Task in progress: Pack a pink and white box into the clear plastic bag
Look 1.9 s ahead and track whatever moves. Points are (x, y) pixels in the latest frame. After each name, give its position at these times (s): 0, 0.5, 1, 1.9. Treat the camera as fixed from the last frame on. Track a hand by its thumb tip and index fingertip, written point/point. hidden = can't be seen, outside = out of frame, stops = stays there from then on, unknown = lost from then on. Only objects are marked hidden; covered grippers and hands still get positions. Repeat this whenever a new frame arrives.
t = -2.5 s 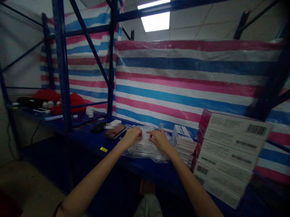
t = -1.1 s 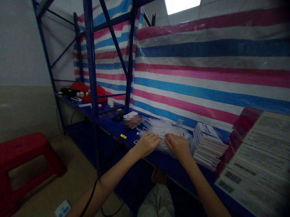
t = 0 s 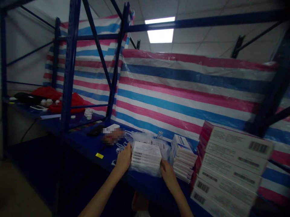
bundle of flat white boxes: (146, 158) (144, 153) (144, 151) hidden
clear plastic bag with smiley print: (146, 159) (146, 158) (148, 159) (143, 151)
left hand: (130, 152)/(132, 148) (135, 148)/(134, 142) (132, 148)/(135, 147) (159, 148)/(159, 145)
right hand: (162, 166)/(157, 160) (145, 156)/(144, 138) (144, 158)/(142, 141) unknown

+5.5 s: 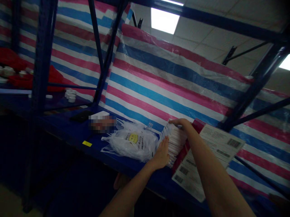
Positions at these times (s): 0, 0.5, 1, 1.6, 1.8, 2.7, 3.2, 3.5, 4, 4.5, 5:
clear plastic bag with smiley print: (131, 142) (131, 142) (137, 140) (143, 142) (140, 153) (140, 160) (135, 170) (130, 160) (135, 146) (136, 141) (136, 140)
left hand: (167, 156)/(170, 137) (149, 165)/(153, 146) (140, 145)/(140, 145) (148, 137)/(146, 128) (141, 141)/(142, 131) (133, 128)/(137, 128) (142, 143)/(143, 137) (137, 132)/(137, 121) (125, 118)/(123, 108) (137, 169)/(139, 150) (133, 143)/(135, 137)
right hand: (168, 122)/(174, 125) (152, 171)/(147, 161) (153, 178)/(150, 172) (152, 152)/(151, 148) (161, 158)/(159, 160) (164, 155)/(162, 152) (152, 163)/(152, 151) (153, 155)/(150, 145) (152, 133)/(147, 131) (145, 127)/(143, 128) (143, 152)/(144, 142)

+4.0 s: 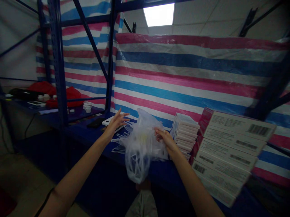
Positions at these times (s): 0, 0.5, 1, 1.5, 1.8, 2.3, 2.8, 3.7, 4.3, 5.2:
clear plastic bag with smiley print: (141, 145) (142, 141) (141, 140) (140, 140) (142, 142) (146, 138) (148, 138) (146, 140) stops
left hand: (125, 119)/(124, 110) (143, 167)/(145, 148) (137, 142)/(139, 136) (133, 147)/(134, 143) (125, 145)/(122, 143) (134, 122)/(136, 122) (131, 138)/(132, 134) (148, 145)/(149, 138) (144, 126)/(145, 123) (141, 126)/(142, 123)
right hand: (155, 131)/(152, 129) (151, 126)/(150, 127) (149, 150)/(150, 140) (153, 150)/(153, 150) (159, 152)/(160, 152) (166, 134)/(167, 136) (161, 143)/(162, 142) (155, 144)/(154, 132) (149, 145)/(153, 139) (150, 145)/(151, 141)

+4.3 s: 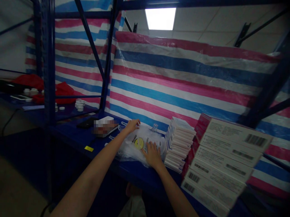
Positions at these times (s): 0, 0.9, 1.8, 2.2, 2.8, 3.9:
left hand: (139, 129)/(140, 125) (136, 128)/(138, 125) (129, 122)/(130, 123) (134, 122)/(130, 123) (135, 124)/(133, 124) (147, 151)/(146, 142)
right hand: (143, 149)/(147, 143) (144, 149)/(146, 144) (145, 149)/(145, 142) (144, 148)/(148, 140) (145, 149)/(149, 139) (153, 139)/(152, 133)

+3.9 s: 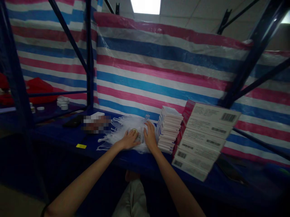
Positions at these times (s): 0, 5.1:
clear plastic bag with smiley print: (135, 134) (128, 141)
left hand: (140, 141)/(139, 133) (160, 188)/(174, 169)

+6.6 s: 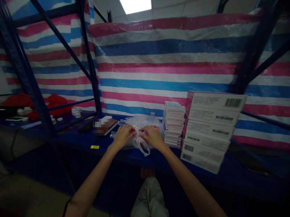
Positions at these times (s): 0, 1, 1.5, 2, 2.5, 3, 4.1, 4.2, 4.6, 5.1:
clear plastic bag: (138, 136) (136, 137) (136, 136) (136, 130) (138, 130) (130, 133) (132, 138) (131, 139) (129, 140) (130, 142)
left hand: (134, 133)/(134, 132) (135, 135)/(136, 132) (134, 133)/(134, 129) (129, 129)/(126, 125) (137, 130)/(134, 118) (110, 120)/(110, 115) (133, 125)/(131, 129) unknown
right hand: (142, 133)/(141, 132) (142, 134)/(140, 132) (141, 133)/(139, 129) (146, 132)/(143, 127) (144, 135)/(139, 128) (144, 138)/(142, 139) (151, 131)/(148, 132) (150, 135)/(149, 131) (145, 146)/(142, 146) (139, 145)/(140, 145)

